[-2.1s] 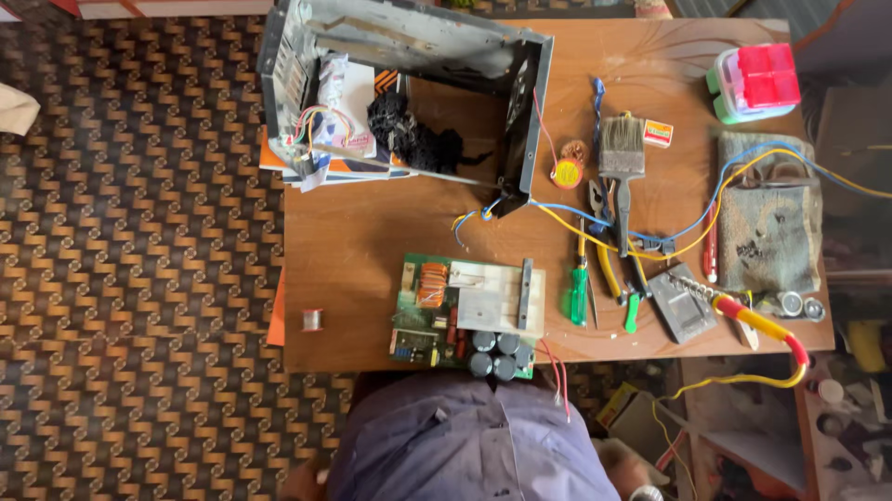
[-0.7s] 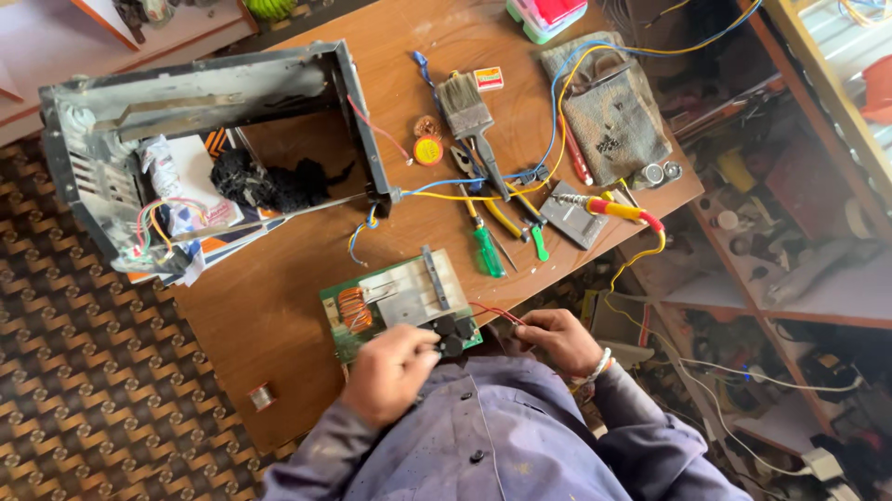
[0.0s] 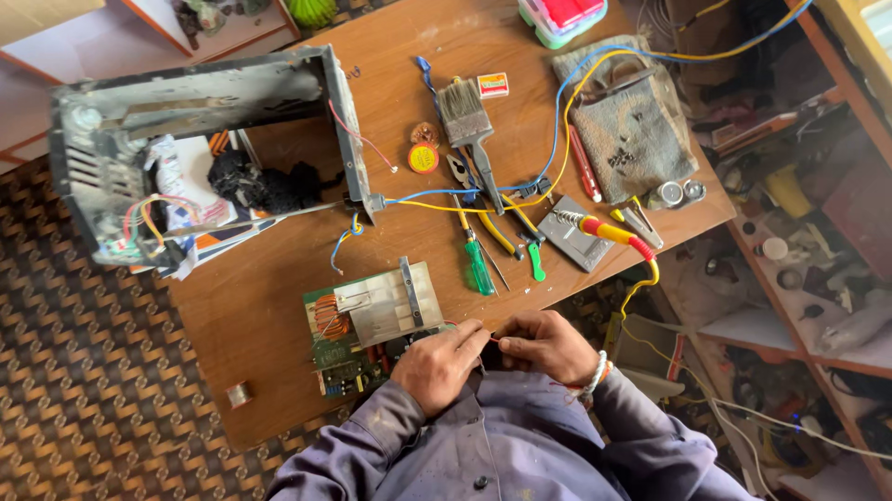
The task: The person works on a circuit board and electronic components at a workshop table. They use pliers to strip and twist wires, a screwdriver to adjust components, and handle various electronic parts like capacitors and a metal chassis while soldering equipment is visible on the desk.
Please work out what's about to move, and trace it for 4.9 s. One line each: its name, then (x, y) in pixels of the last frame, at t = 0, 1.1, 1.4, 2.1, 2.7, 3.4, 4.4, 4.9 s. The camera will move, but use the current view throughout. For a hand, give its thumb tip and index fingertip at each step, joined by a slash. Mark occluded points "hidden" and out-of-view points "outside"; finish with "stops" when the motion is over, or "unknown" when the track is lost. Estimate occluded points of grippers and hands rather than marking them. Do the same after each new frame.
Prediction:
red circuit board wire: (493, 338) (505, 445) (498, 459) (489, 374) (521, 366) (467, 376) (473, 374) (472, 384)
left hand: (476, 363)/(483, 336) (474, 393)/(486, 375) (476, 400)/(485, 382) (496, 382)/(503, 370) (497, 351)/(504, 343) (478, 375)/(479, 372) (479, 382)/(479, 380) (482, 372)/(487, 367)
right hand: (502, 347)/(495, 349) (522, 465)/(530, 471) (483, 425)/(482, 423) (506, 350)/(498, 364) (513, 352)/(519, 344) (515, 374)/(504, 363) (493, 385)/(493, 380) (492, 377)/(496, 378)

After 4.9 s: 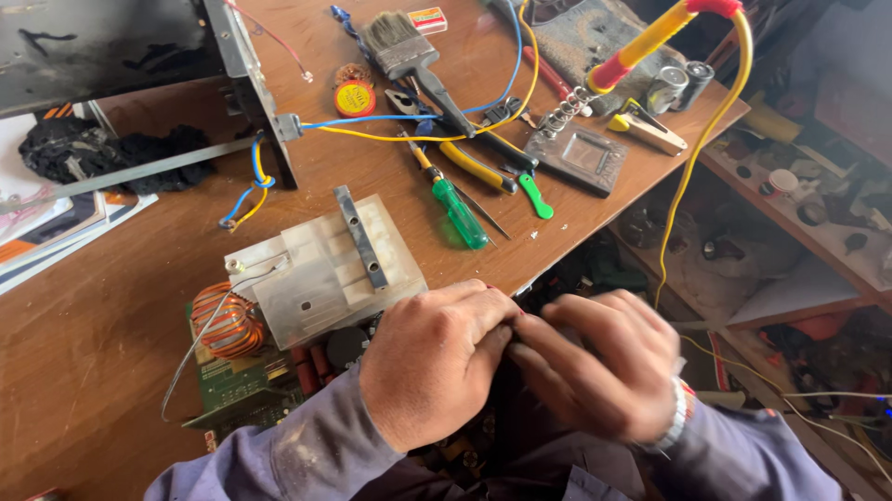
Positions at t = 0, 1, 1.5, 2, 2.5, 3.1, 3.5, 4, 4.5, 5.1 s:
yellow and black handled pliers: (449, 136) (449, 136) (500, 142) (775, 292) (636, 433) (621, 397) (618, 392) (593, 444) (603, 433) (595, 423)
red circuit board wire: (503, 305) (524, 330) (522, 323) (530, 315) (521, 295) (517, 305) (514, 307) (517, 313) (524, 321) (518, 317)
black circuit board wire: hidden hidden hidden (520, 334) (513, 353) (513, 371) (511, 361) stops
left hand: (509, 326)/(515, 319) (521, 352)/(503, 356) (527, 350)/(513, 353) (502, 339)/(518, 331) (503, 351)/(527, 311) (495, 367)/(527, 334) (499, 367)/(512, 362) (491, 357)/(493, 363) (503, 356)/(501, 362) (506, 356)/(502, 362)
right hand: (528, 337)/(539, 319) (481, 183)/(501, 162) (570, 145)/(580, 140) (735, 412)/(686, 418) (632, 500)/(627, 468) (666, 457)/(643, 400) (671, 453)/(657, 404) outside/(624, 498) outside/(592, 455) (610, 494)/(604, 447)

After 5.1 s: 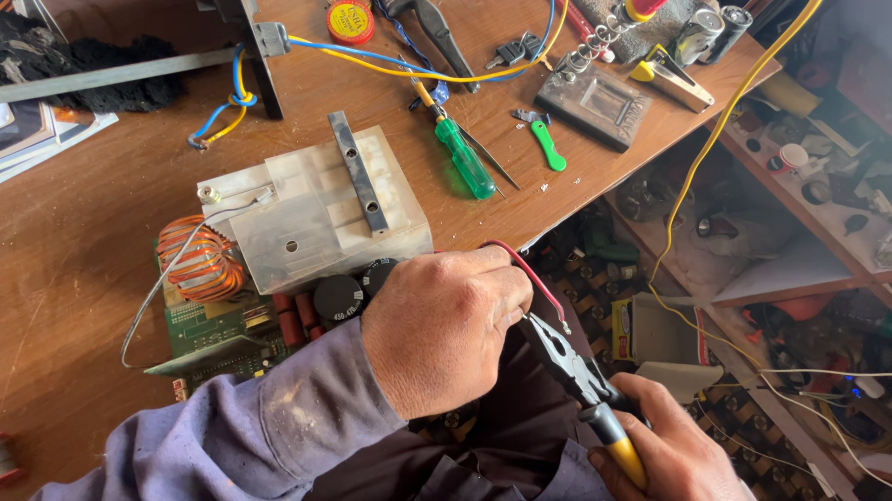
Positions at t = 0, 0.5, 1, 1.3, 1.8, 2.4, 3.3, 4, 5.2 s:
yellow and black handled pliers: (588, 390) (576, 406) (586, 382) (591, 380) (587, 385) (580, 414) (588, 379) (561, 401) (543, 348)
red circuit board wire: (530, 271) (542, 282) (535, 278) (535, 276) (536, 280) (545, 276) (536, 275) (551, 270) (544, 238)
black circuit board wire: (524, 316) (531, 316) (528, 321) (529, 316) (528, 316) (535, 309) (529, 311) (534, 308) (529, 292)
left hand: (514, 313)/(509, 319) (518, 306)/(524, 310) (517, 312)/(514, 314) (520, 309)/(514, 311) (517, 308)/(511, 316) (522, 299)/(530, 302) (519, 306)/(518, 310) (525, 303)/(541, 280) (520, 295)/(536, 225)
right hand: (600, 458)/(598, 413) (569, 472)/(551, 445) (591, 457)/(591, 396) (599, 449)/(603, 390) (604, 449)/(604, 410) (573, 483)/(566, 429) (601, 450)/(603, 395) (562, 485)/(516, 463) (534, 492)/(508, 442)

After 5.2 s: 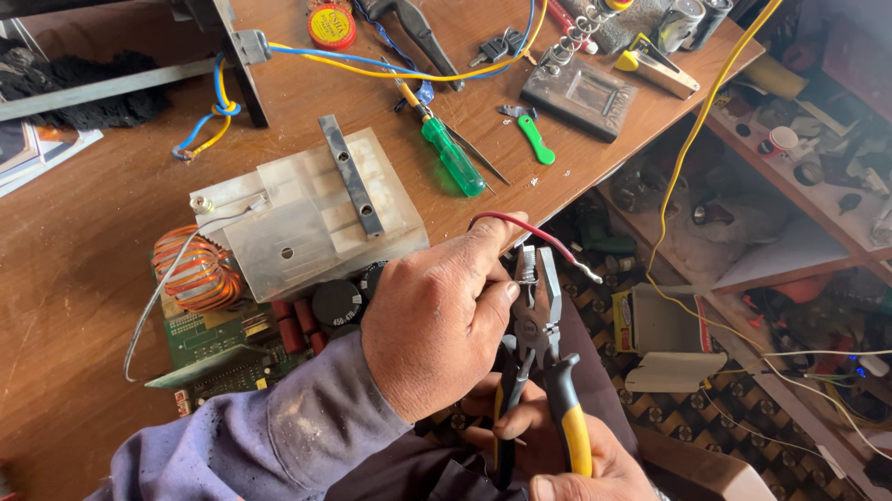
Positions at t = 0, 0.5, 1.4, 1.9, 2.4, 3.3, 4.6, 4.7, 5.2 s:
yellow and black handled pliers: (538, 341) (536, 331) (531, 326) (529, 321) (539, 317) (532, 315) (549, 325) (588, 287) (607, 331)
red circuit board wire: (532, 230) (536, 228) (530, 221) (531, 221) (529, 253) (532, 258) (516, 264) (533, 256) (545, 269)
left hand: (511, 288)/(524, 217) (510, 286)/(527, 217) (501, 277)/(516, 223) (502, 277)/(516, 223) (512, 285)/(513, 261) (506, 274)/(512, 263) (506, 290)/(493, 288) (505, 286)/(497, 286) (509, 294)/(523, 273)
right hand: (535, 485)/(508, 436) (532, 468)/(505, 424) (530, 429)/(491, 367) (525, 430)/(488, 377) (514, 429)/(505, 364) (509, 413)/(504, 356) (526, 375)/(528, 334) (542, 376)/(538, 336) (605, 440)/(562, 364)

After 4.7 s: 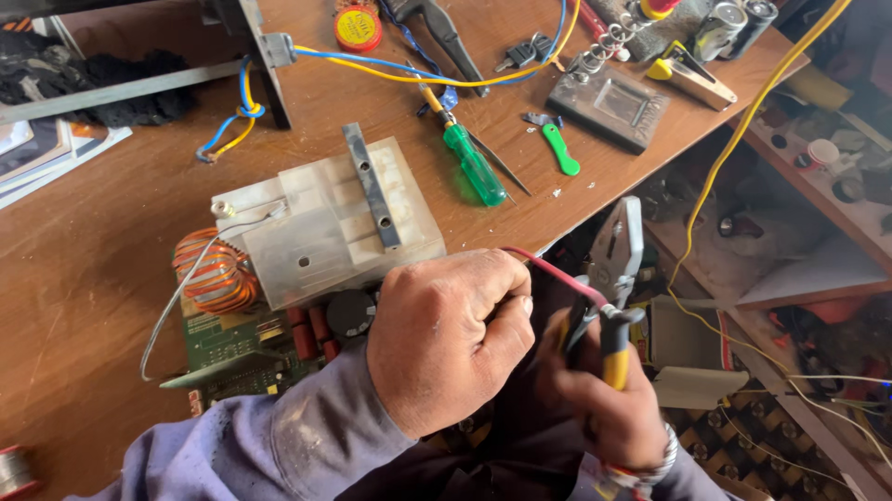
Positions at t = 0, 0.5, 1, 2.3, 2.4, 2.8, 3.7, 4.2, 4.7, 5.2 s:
yellow and black handled pliers: (606, 295) (625, 340) (617, 351) (595, 314) (596, 314) (601, 309) (590, 329) (658, 342) (672, 359) (630, 243)
red circuit board wire: (551, 270) (563, 285) (526, 251) (632, 250) (631, 250) (628, 249) hidden hidden hidden (469, 275)
left hand: (521, 300)/(512, 301) (525, 310)/(540, 289) (604, 336)/(615, 306) (599, 277)/(632, 243) (599, 279)/(632, 243) (590, 284)/(627, 247) (616, 325)/(569, 321) (646, 293)/(618, 274) (619, 307)/(625, 302) (623, 388)/(647, 307)
right hand: (556, 386)/(553, 343) (621, 453)/(577, 373) (607, 466)/(572, 363) (557, 411)/(562, 352) (555, 409)/(559, 348) (561, 392)/(570, 304) (566, 395)/(558, 317) (607, 421)/(584, 361) (625, 383)/(577, 376) (605, 331)/(602, 260)

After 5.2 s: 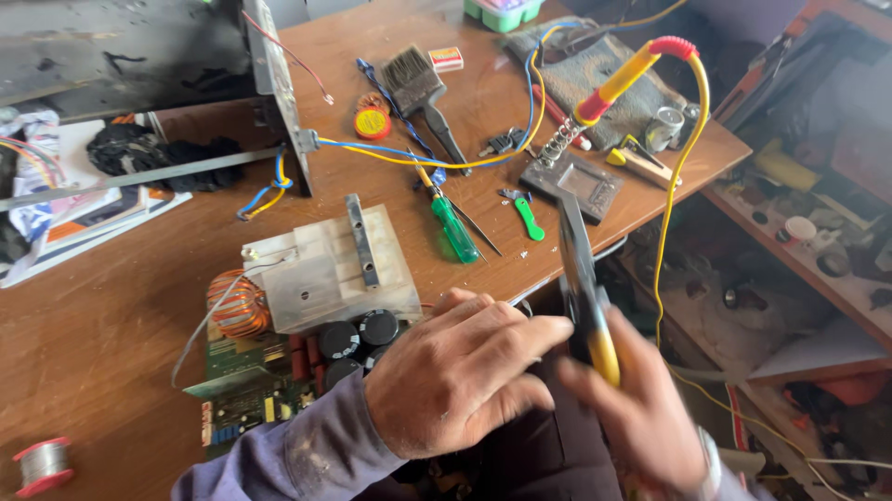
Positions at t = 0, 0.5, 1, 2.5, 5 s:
yellow and black handled pliers: (585, 299) (456, 79) (467, 96) stops
red circuit board wire: (426, 308) (410, 315) (401, 324) hidden hidden
left hand: (537, 400)/(550, 336) (487, 411)/(508, 404) (490, 403)/(486, 376) (531, 349)/(524, 341) unknown
right hand: (563, 372)/(566, 313) (439, 112)/(468, 83) (485, 172)/(471, 146) (527, 351)/(518, 349) (507, 26)/outside

